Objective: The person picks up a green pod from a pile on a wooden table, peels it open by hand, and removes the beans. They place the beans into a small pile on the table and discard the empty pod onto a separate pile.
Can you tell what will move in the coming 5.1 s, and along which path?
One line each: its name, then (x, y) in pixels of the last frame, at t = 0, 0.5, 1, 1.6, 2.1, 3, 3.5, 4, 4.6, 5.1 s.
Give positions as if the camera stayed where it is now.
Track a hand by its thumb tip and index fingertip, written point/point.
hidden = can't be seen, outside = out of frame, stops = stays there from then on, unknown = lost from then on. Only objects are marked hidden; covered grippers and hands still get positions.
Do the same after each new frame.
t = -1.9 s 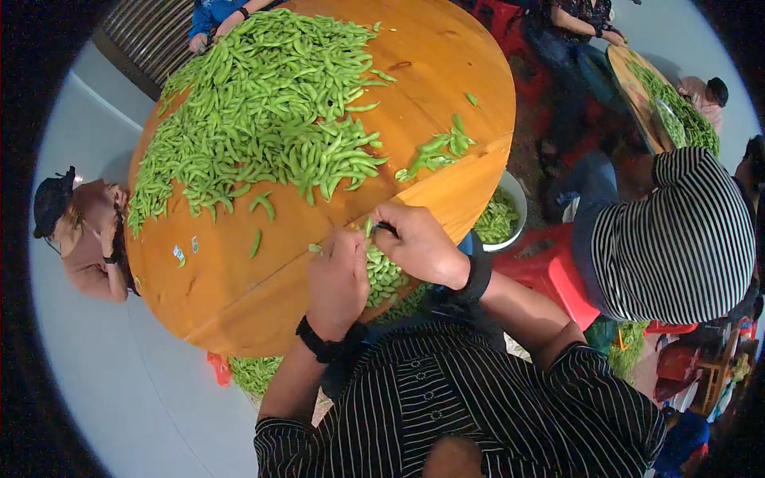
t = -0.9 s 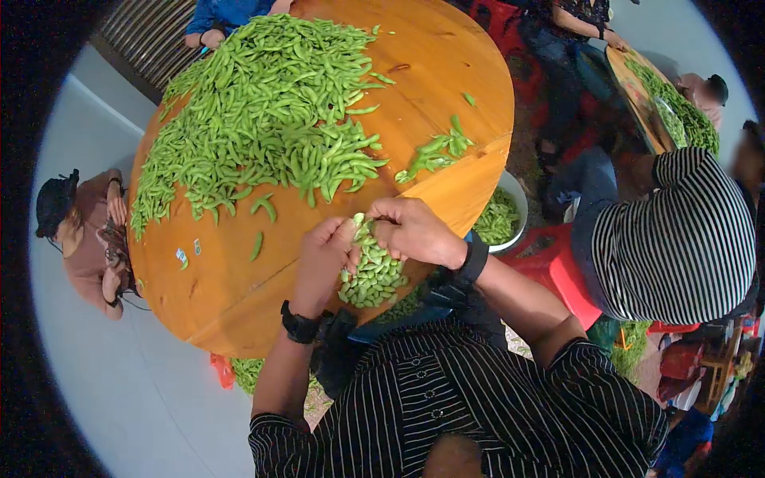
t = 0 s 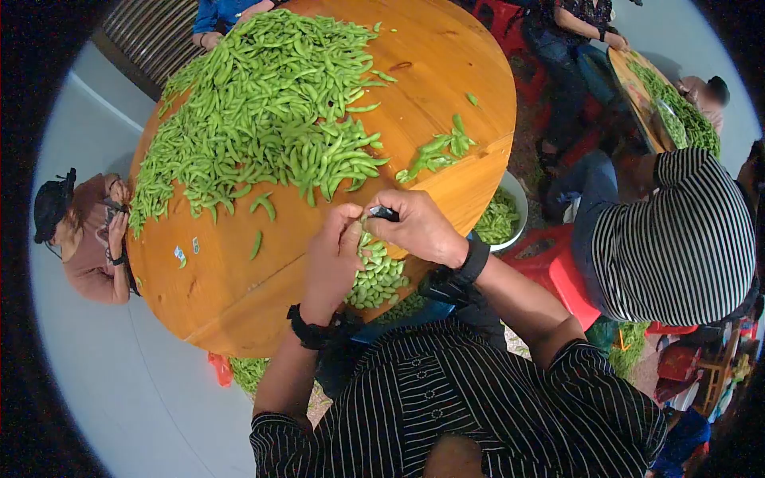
small black-handled knife: (382, 213) (378, 213) (389, 201) (402, 196) (414, 182) hidden hidden (384, 219) (393, 226) (414, 250)
green bean pod: (363, 225) (360, 222) (369, 224) (371, 218) (390, 205) hidden hidden hidden hidden hidden
green bean pod: hidden hidden hidden hidden hidden hidden hidden (360, 222) (377, 228) (376, 231)
left hand: (359, 226)/(361, 214) (359, 231)/(361, 217) (360, 241)/(354, 230) (365, 239)/(368, 240) (359, 237)/(359, 234) (370, 240)/(366, 227) (311, 203)/(295, 207) (355, 236)/(352, 230) (368, 242)/(364, 236) (362, 237)/(368, 232)
right hand: (371, 223)/(371, 220) (371, 221)/(378, 219) (376, 207)/(377, 208) (388, 204)/(385, 205) (406, 190)/(405, 182) (395, 178)/(398, 169) (402, 201)/(403, 191) (380, 228)/(372, 218) (386, 232)/(381, 220) (383, 234)/(374, 235)

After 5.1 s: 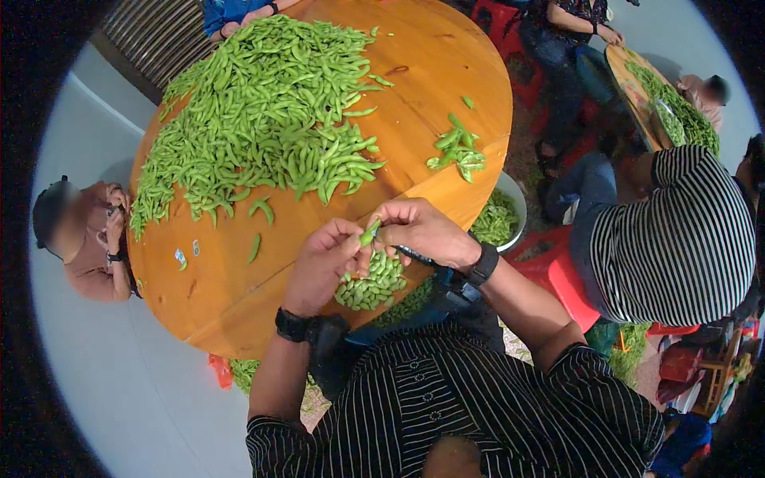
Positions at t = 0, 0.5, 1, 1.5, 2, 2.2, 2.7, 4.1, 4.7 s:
small black-handled knife: (409, 252) (405, 253) (407, 247) (387, 226) (384, 224) (382, 223) (379, 221) hidden hidden
green bean pod: (371, 233) (367, 232) (370, 225) (366, 231) (430, 165) (424, 154) stops
curved green bean pod: (267, 210) (267, 210) (267, 210) (267, 210) (267, 210) (282, 210) (330, 211) (372, 236) (368, 231)
left hand: (358, 240)/(363, 234) (353, 234)/(352, 240) (365, 229)/(364, 234) (354, 229)/(363, 233) (364, 258)/(363, 249) (288, 214)/(278, 222) (325, 228)/(326, 228) (365, 247)/(366, 248) (363, 238)/(358, 237)
right hand: (378, 237)/(370, 237) (377, 240)/(366, 238) (380, 232)/(371, 230) (371, 235)/(367, 233) (438, 164)/(437, 160) (448, 162)/(446, 152) (377, 222)/(365, 213) (385, 240)/(389, 242) (379, 240)/(381, 248)

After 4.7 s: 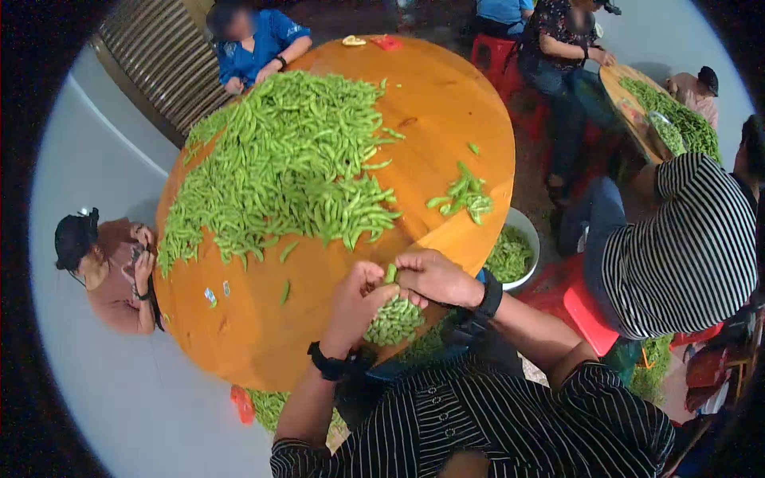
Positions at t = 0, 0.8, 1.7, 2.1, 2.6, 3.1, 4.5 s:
small black-handled knife: hidden hidden hidden (418, 263) (414, 260) (412, 266) (401, 269)
curved green bean pod: (390, 274) (379, 272) (380, 280) (393, 269) (398, 262) (400, 265) (428, 209)
green bean pod: (285, 292) (285, 292) (285, 292) (285, 292) (285, 292) (285, 292) (304, 284)
left hand: (385, 281)/(381, 280) (379, 271)/(376, 278) (377, 290)/(381, 283) (380, 279)/(381, 278) (394, 280)/(389, 275) (389, 279)/(386, 276) (304, 291)/(297, 290)
right hand: (400, 282)/(402, 289) (386, 282)/(393, 285) (394, 283)/(398, 285) (401, 269)/(407, 277) (396, 269)/(403, 279) (396, 275)/(406, 274) (404, 270)/(398, 265)

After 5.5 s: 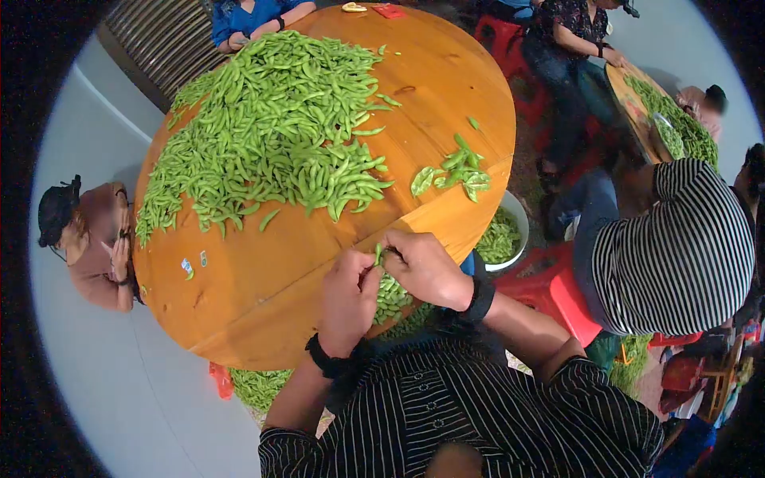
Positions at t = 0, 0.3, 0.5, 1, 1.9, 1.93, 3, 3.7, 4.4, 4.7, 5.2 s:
small black-handled knife: (392, 251) (393, 251) (394, 251) (390, 249) hidden hidden hidden (377, 203) (387, 237) (388, 240) (397, 245)
green bean pod: hidden hidden hidden hidden hidden hidden (340, 206) (336, 223) (367, 234) (373, 241) (377, 246)
left hand: (375, 267)/(369, 263) (373, 268)/(369, 266) (380, 269)/(372, 266) (364, 255)/(369, 266) (357, 266)/(365, 261) (357, 266)/(365, 261) (340, 219)/(335, 207) (325, 230)/(330, 234) (370, 251)/(364, 249) (373, 261)/(365, 257) (377, 259)/(371, 258)
right hand: (391, 254)/(386, 251) (390, 256)/(387, 254) (390, 256)/(389, 254) (384, 256)/(381, 255) (377, 256)/(377, 254) (377, 257)/(377, 255) (379, 230)/(372, 217) (381, 210)/(373, 188) (384, 243)/(374, 244) (387, 242)/(379, 235) (388, 250)/(386, 252)

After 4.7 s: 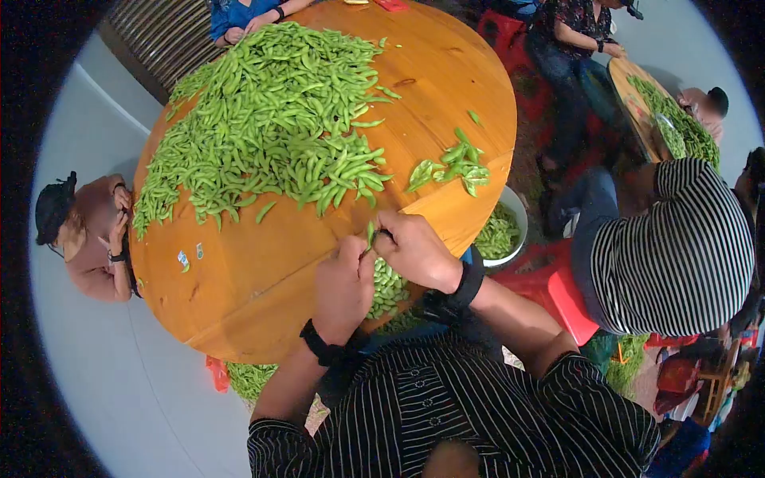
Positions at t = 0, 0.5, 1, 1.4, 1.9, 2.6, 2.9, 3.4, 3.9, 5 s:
green bean pod: (369, 234) (373, 240) (368, 246) (371, 242) (366, 251) (364, 252) (365, 249) (365, 249) (367, 249) (392, 208)
left hand: (370, 254)/(361, 250) (373, 253)/(368, 251) (357, 241)/(368, 255) (366, 246)/(361, 249) (362, 257)/(360, 246) (355, 255)/(365, 252) (359, 246)/(357, 246) (355, 245)/(360, 241) (360, 252)/(366, 246) (365, 263)/(365, 255)
right hand: (384, 236)/(376, 228) (385, 244)/(383, 246) (385, 248)/(384, 245) (384, 243)/(379, 236) (375, 249)/(375, 248) (376, 251)/(374, 250) (376, 246)/(376, 243) (373, 245)/(370, 244) (373, 248)/(370, 248) (412, 202)/(414, 199)

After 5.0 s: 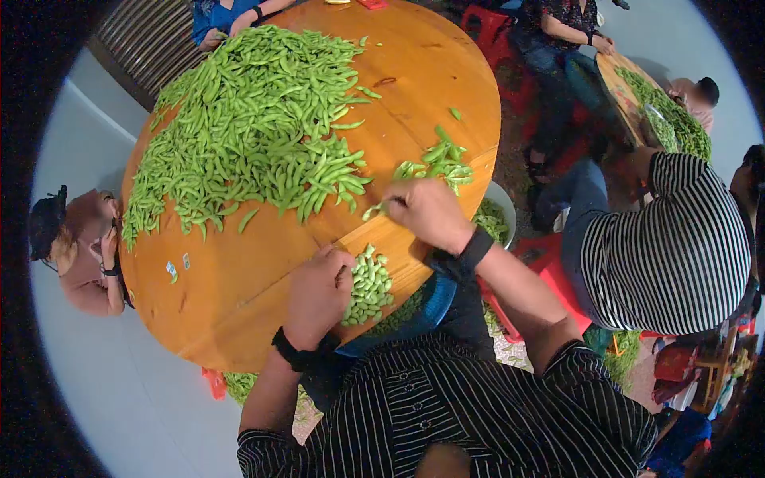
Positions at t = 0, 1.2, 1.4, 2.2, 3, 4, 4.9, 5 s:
small black-handled knife: hidden (401, 211) (379, 240) (374, 238) (377, 194) (369, 241) stops
green bean pod: hidden hidden hidden hidden hidden (335, 222) (349, 232) (352, 238)
left hand: (347, 269)/(347, 260) (353, 241)/(352, 229) (354, 242)/(357, 231) (352, 245)/(357, 237) (346, 265)/(346, 255) (332, 236)/(331, 238) (346, 252)/(340, 248) (346, 254)/(343, 250)
right hand: (393, 205)/(395, 202) (388, 213)/(384, 197) (369, 244)/(370, 238) (356, 247)/(367, 243) (365, 203)/(370, 201) (363, 247)/(355, 241) (363, 238)/(363, 234) (366, 238)/(364, 237)

